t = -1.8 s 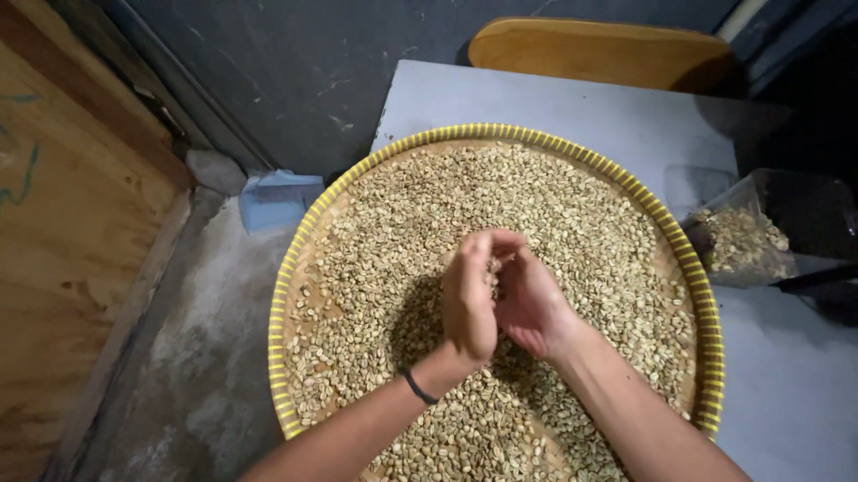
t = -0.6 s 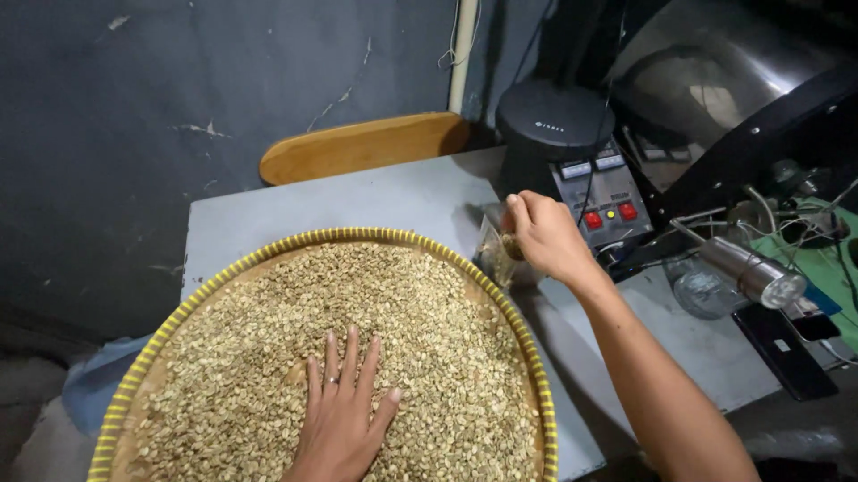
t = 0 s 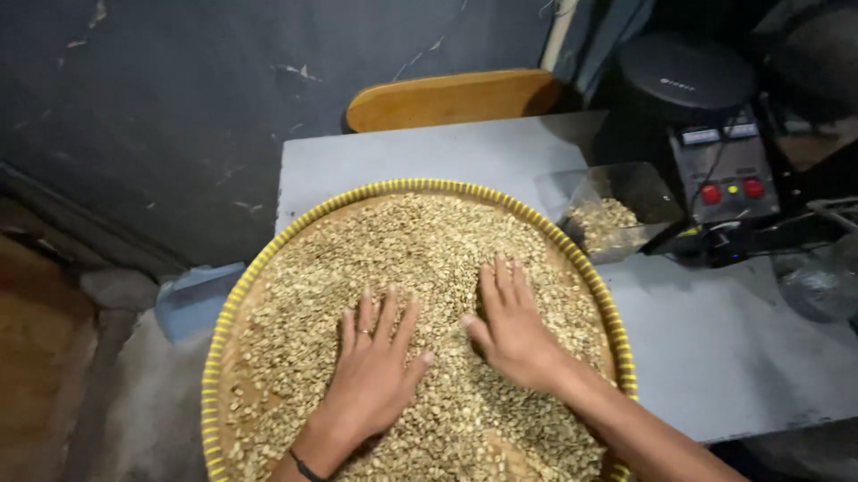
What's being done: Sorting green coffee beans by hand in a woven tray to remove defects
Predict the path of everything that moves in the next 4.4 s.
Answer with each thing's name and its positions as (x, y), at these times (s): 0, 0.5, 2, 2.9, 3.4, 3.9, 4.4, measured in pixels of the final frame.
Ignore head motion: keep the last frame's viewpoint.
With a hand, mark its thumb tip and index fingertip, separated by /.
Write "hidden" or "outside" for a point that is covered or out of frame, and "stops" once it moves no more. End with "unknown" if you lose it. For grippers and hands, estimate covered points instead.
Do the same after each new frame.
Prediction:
left hand: (433, 350)/(414, 293) (408, 310)/(394, 264) (416, 310)/(429, 298) (406, 285)/(402, 284) (405, 287)/(409, 281) (435, 327)/(429, 331) (431, 324)/(432, 317)
right hand: (460, 317)/(483, 262) (385, 406)/(383, 331) (482, 302)/(470, 272) (454, 326)/(450, 312) (446, 312)/(442, 308) (463, 295)/(471, 294) (466, 332)/(457, 331)

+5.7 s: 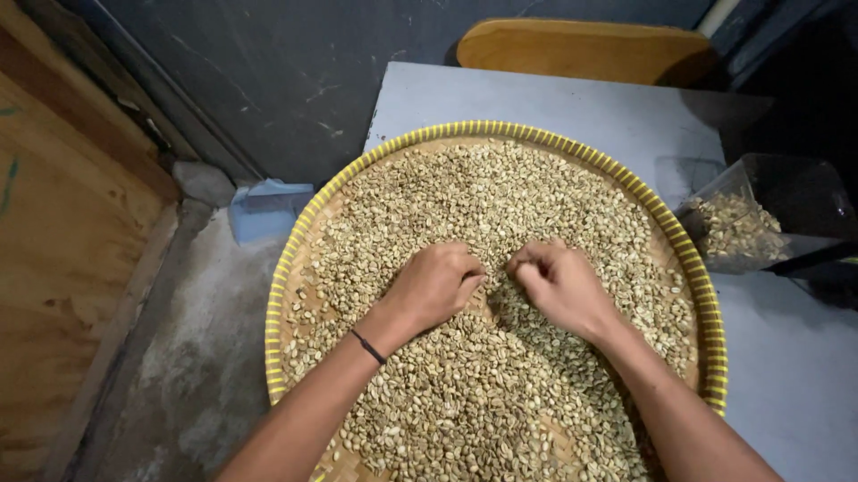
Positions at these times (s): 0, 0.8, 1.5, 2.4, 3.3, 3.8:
left hand: (475, 285)/(476, 286) (460, 267)/(464, 273) (467, 283)/(461, 286) (437, 225)/(447, 238) (459, 259)/(456, 262) (442, 226)/(445, 247)
right hand: (524, 271)/(510, 282) (485, 302)/(488, 299) (507, 292)/(497, 288) (536, 258)/(511, 265) (483, 259)/(475, 251) (503, 292)/(499, 288)

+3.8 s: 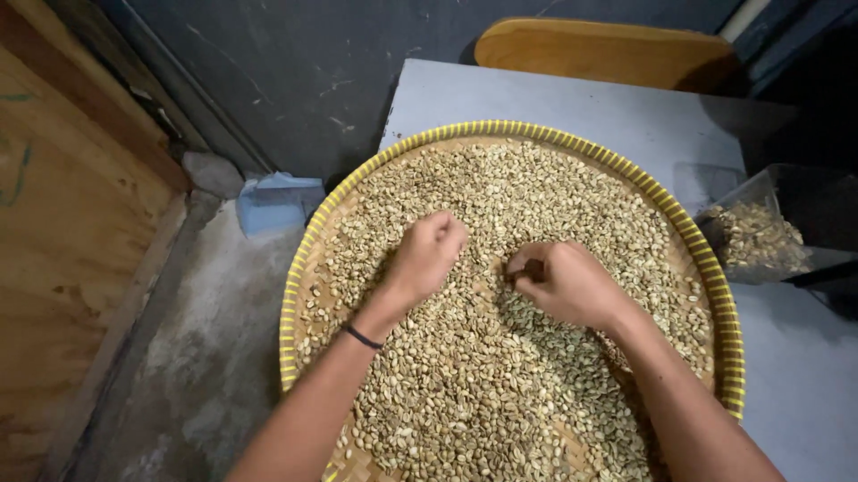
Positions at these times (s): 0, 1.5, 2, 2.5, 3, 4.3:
left hand: (460, 228)/(462, 249) (475, 296)/(466, 301) (474, 264)/(486, 255) (485, 274)/(479, 279) (504, 295)/(510, 296) (504, 277)/(499, 293)
right hand: (521, 297)/(516, 292) (521, 276)/(508, 276) (544, 250)/(531, 262) (547, 314)/(536, 319) (552, 259)/(547, 267) (567, 273)/(554, 285)

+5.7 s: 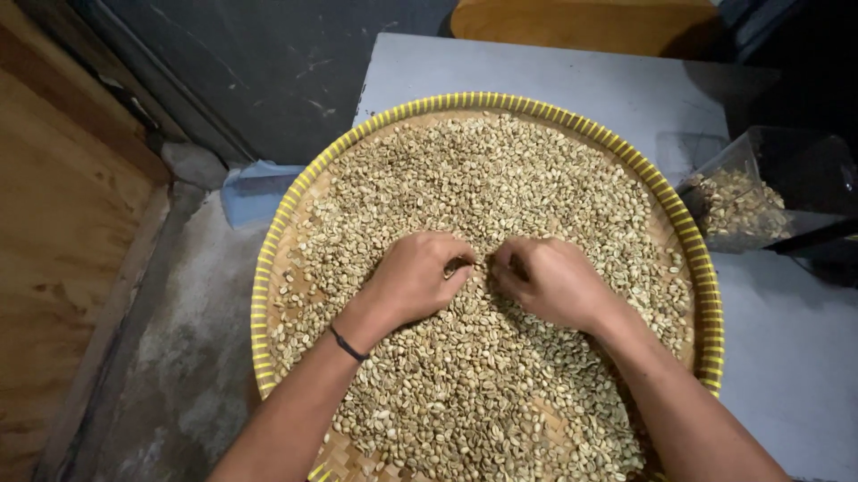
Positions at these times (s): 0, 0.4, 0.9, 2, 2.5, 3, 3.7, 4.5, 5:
left hand: (466, 274)/(473, 267) (485, 278)/(490, 274) (467, 266)/(470, 263) (475, 285)/(478, 288) (453, 253)/(469, 242) (460, 260)/(463, 258) (444, 214)/(452, 225) (456, 264)/(458, 260) (432, 203)/(438, 222)
right hand: (503, 280)/(499, 278) (547, 236)/(545, 233) (525, 283)/(509, 282) (539, 241)/(536, 235) (503, 277)/(494, 271) (495, 252)/(483, 240) (510, 248)/(499, 239) (485, 267)/(490, 260) (477, 251)/(475, 247)

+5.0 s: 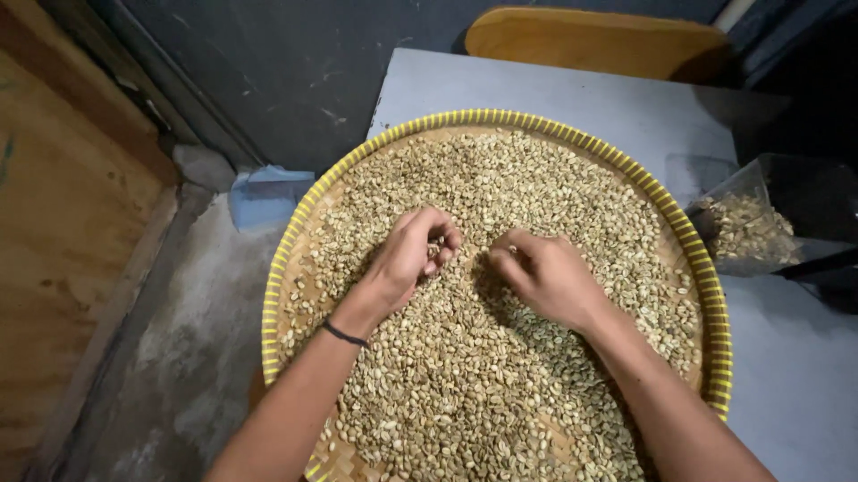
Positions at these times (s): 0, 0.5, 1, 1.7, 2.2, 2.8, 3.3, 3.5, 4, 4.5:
left hand: (447, 216)/(452, 235) (464, 293)/(472, 292) (466, 280)/(472, 281) (476, 295)/(485, 295) (484, 289)/(485, 286) (448, 241)/(446, 241) (515, 290)/(515, 272) (456, 240)/(469, 234) (457, 283)/(467, 275) (460, 276)/(453, 277)
right hand: (489, 265)/(487, 261) (513, 260)/(514, 260) (543, 285)/(532, 284) (533, 276)/(530, 270) (536, 276)/(515, 266) (512, 275)/(512, 278) (552, 221)/(541, 220) (537, 247)/(514, 254) (512, 273)/(498, 264) (511, 280)/(499, 278)

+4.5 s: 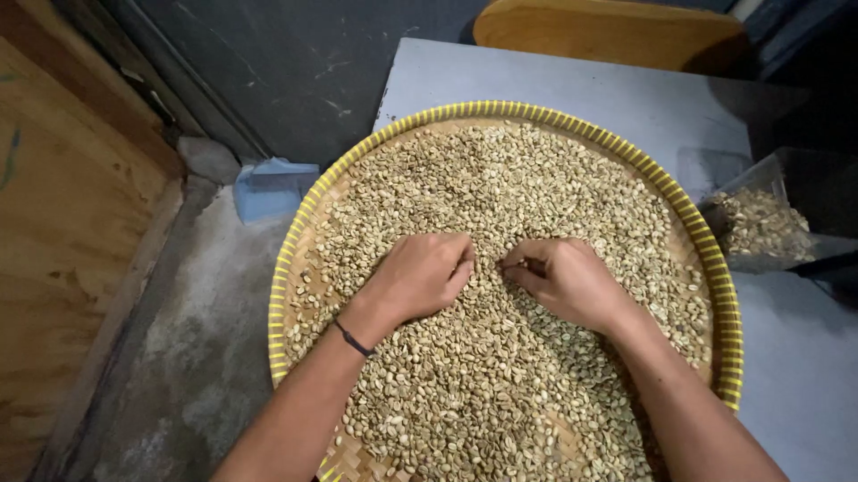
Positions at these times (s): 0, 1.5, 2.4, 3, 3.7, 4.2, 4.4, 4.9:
left hand: (468, 271)/(461, 272) (470, 262)/(480, 265) (472, 274)/(470, 287) (450, 229)/(455, 250) (454, 295)/(460, 298) (449, 233)/(456, 252) (455, 243)/(455, 266) (460, 297)/(469, 297)
right hand: (520, 275)/(507, 274) (525, 285)/(517, 287) (537, 267)/(522, 269) (473, 317)/(472, 311) (519, 266)/(519, 264) (480, 305)/(473, 298) (491, 311)/(485, 308) (524, 254)/(514, 264)

